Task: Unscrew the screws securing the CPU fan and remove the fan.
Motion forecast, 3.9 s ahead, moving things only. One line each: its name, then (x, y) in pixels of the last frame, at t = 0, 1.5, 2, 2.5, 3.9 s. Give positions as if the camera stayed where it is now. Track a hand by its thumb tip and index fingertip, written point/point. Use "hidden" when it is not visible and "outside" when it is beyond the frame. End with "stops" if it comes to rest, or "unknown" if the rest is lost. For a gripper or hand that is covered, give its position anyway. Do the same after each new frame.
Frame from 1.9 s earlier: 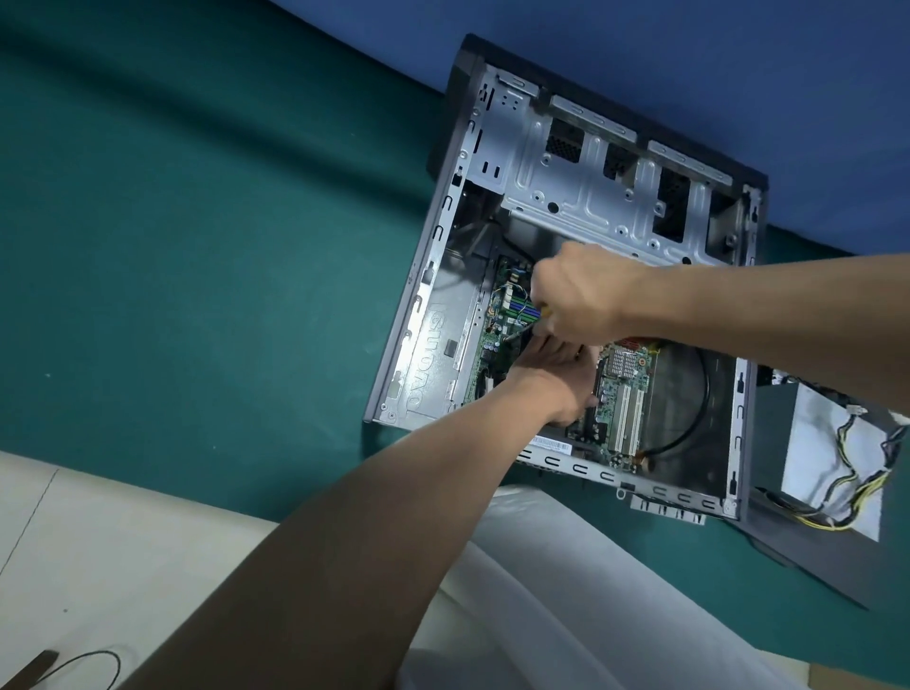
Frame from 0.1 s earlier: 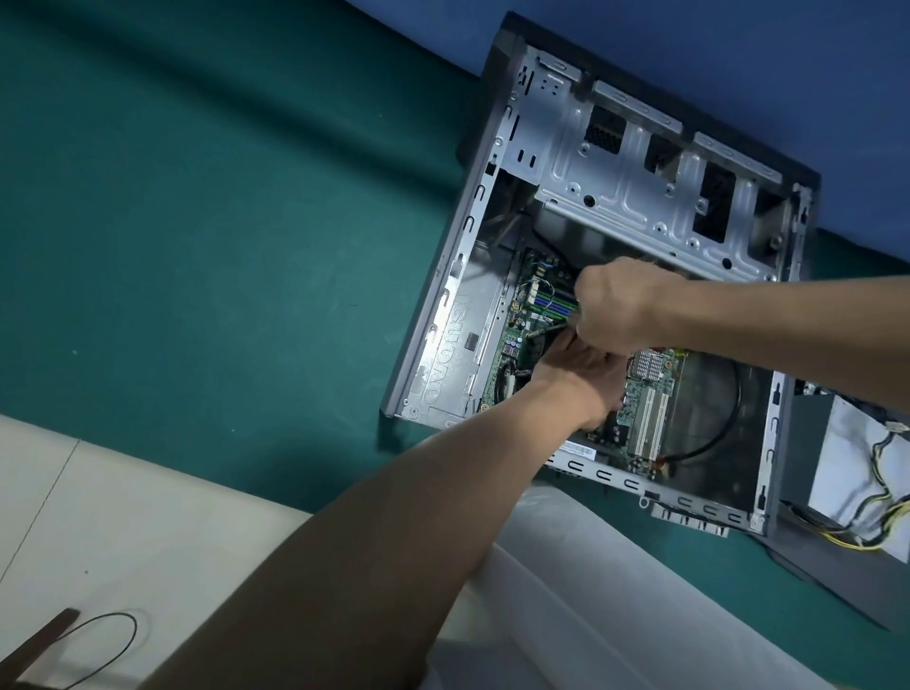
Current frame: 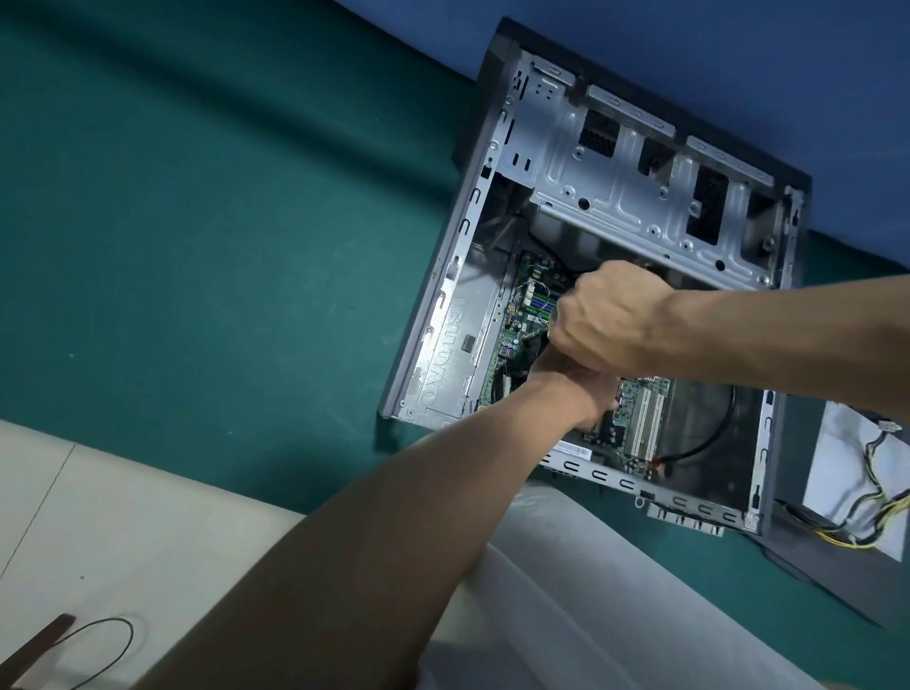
yellow-handled screwdriver: hidden (549, 329) hidden hidden (595, 326)

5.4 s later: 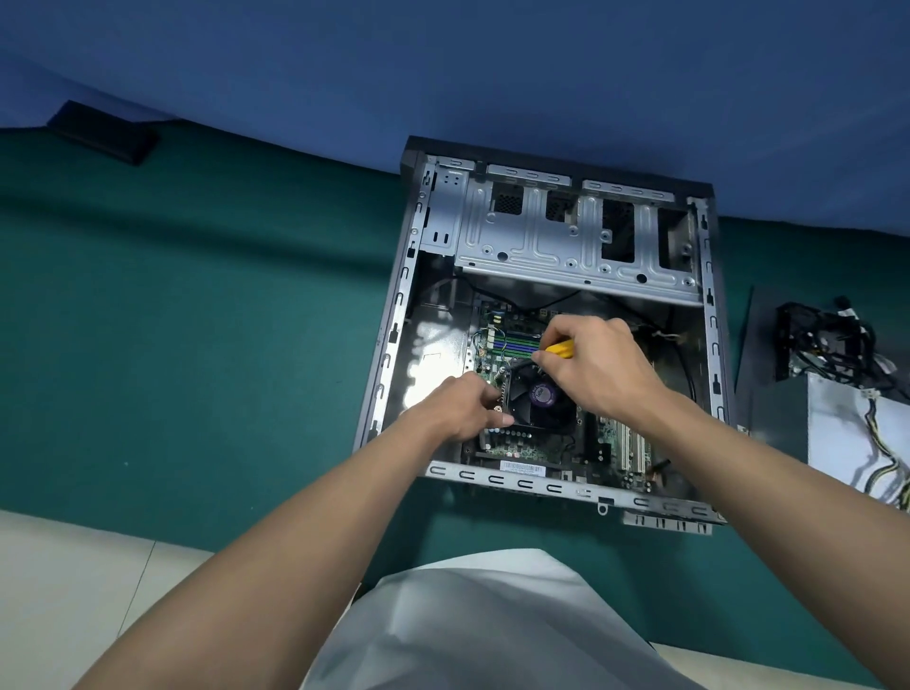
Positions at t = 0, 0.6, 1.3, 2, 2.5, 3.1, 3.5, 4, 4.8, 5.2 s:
yellow-handled screwdriver: (547, 351) (538, 350) hidden hidden (502, 362) (520, 353) (512, 357) (502, 362) (505, 359) hidden
right hand: (532, 348)/(542, 357) (527, 346)/(535, 351) (492, 334)/(528, 345) (481, 342)/(516, 339) (520, 332)/(520, 348) (529, 341)/(525, 363) (489, 350)/(516, 337) (516, 336)/(523, 348) (528, 331)/(529, 342) (492, 350)/(511, 352)

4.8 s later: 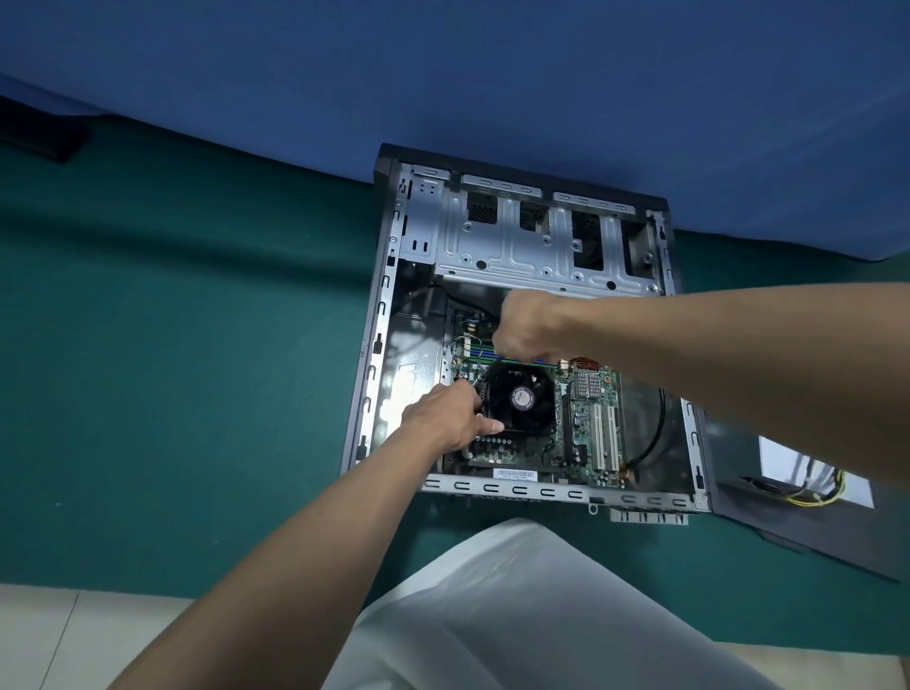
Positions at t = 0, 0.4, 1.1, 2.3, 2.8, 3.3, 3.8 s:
yellow-handled screwdriver: (491, 367) hidden hidden hidden hidden hidden (528, 360)
right hand: (511, 338)/(515, 349) (477, 358)/(498, 359) (502, 361)/(516, 360) (498, 340)/(504, 350) (479, 336)/(500, 344) (479, 370)/(515, 364) (524, 361)/(533, 355)

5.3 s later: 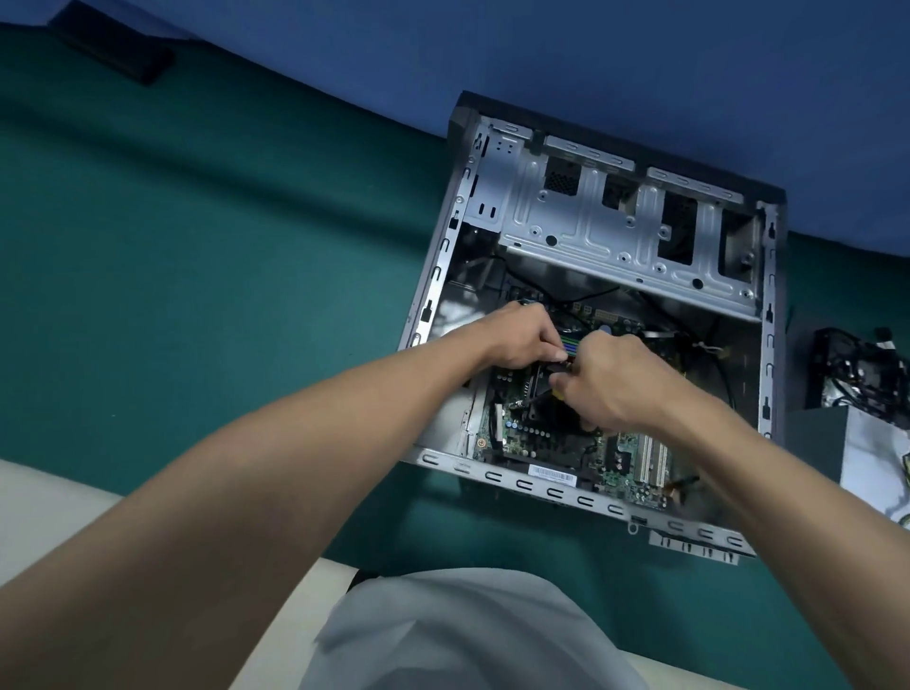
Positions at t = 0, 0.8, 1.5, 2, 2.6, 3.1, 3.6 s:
yellow-handled screwdriver: (547, 391) (538, 400) (557, 406) (534, 399) (530, 402) (527, 405) (551, 399)
left hand: (564, 353)/(562, 363) (556, 354)/(561, 354) (564, 358)/(562, 352) (529, 353)/(528, 365) (535, 356)/(545, 372) (553, 353)/(559, 361) (534, 365)/(538, 355)
right hand: (552, 367)/(579, 397) (547, 388)/(544, 401) (554, 398)/(553, 411) (535, 391)/(553, 398) (501, 389)/(533, 406) (544, 389)/(552, 391) (570, 317)/(563, 360)

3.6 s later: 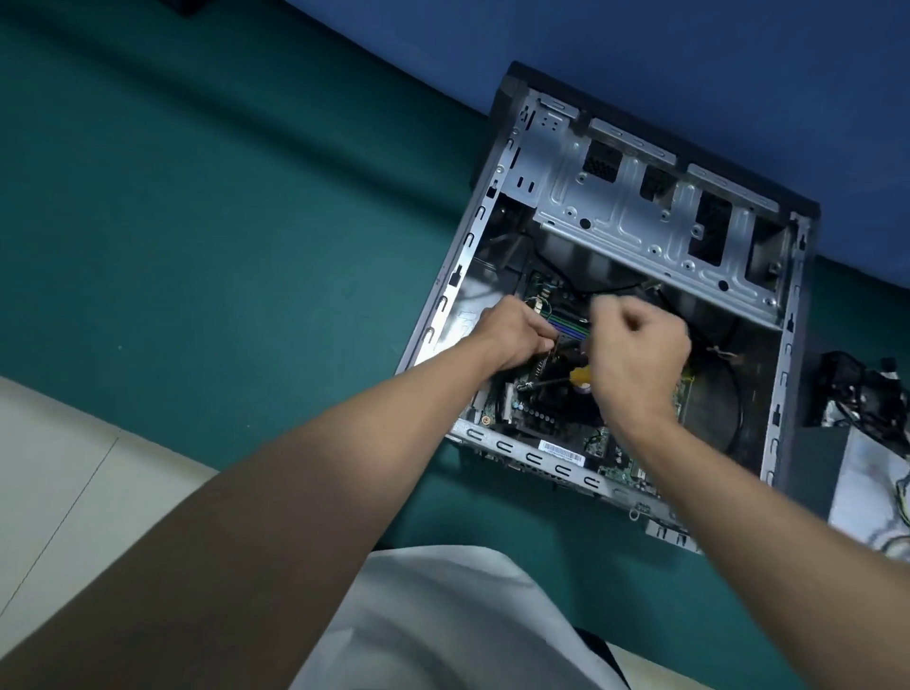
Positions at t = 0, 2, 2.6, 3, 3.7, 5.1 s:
yellow-handled screwdriver: (570, 377) (565, 358) (565, 359) (571, 361) (557, 366) (573, 361)
left hand: (549, 349)/(553, 340) (526, 349)/(541, 348) (523, 346)/(537, 356) (525, 349)/(535, 355) (531, 321)/(533, 337) (552, 341)/(559, 337)
right hand: (601, 298)/(588, 340) (593, 260)/(560, 322) (564, 258)/(557, 328) (580, 271)/(566, 338) (580, 251)/(565, 317) (624, 277)/(608, 293)

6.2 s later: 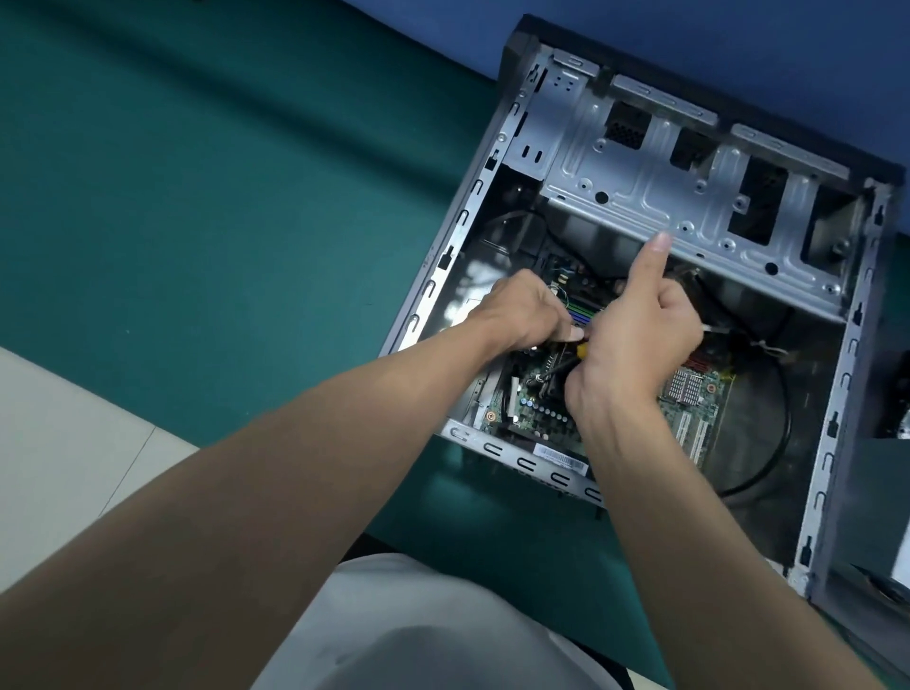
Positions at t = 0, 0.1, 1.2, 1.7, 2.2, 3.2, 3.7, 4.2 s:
yellow-handled screwdriver: (580, 353) (564, 354) (583, 340) (589, 372) (590, 374) (591, 378) (550, 365) hidden
left hand: (551, 330)/(578, 329) (540, 324)/(561, 337) (547, 331)/(571, 339) (569, 329)/(578, 329) (540, 316)/(550, 327) (568, 327)/(578, 326) (544, 323)/(559, 333) (532, 317)/(540, 319)
right hand: (668, 239)/(621, 302) (604, 223)/(590, 305) (551, 332)/(599, 352) (571, 356)/(593, 390) (567, 352)/(584, 366) (579, 371)/(578, 383) (547, 341)/(569, 356) (560, 354)/(584, 366)

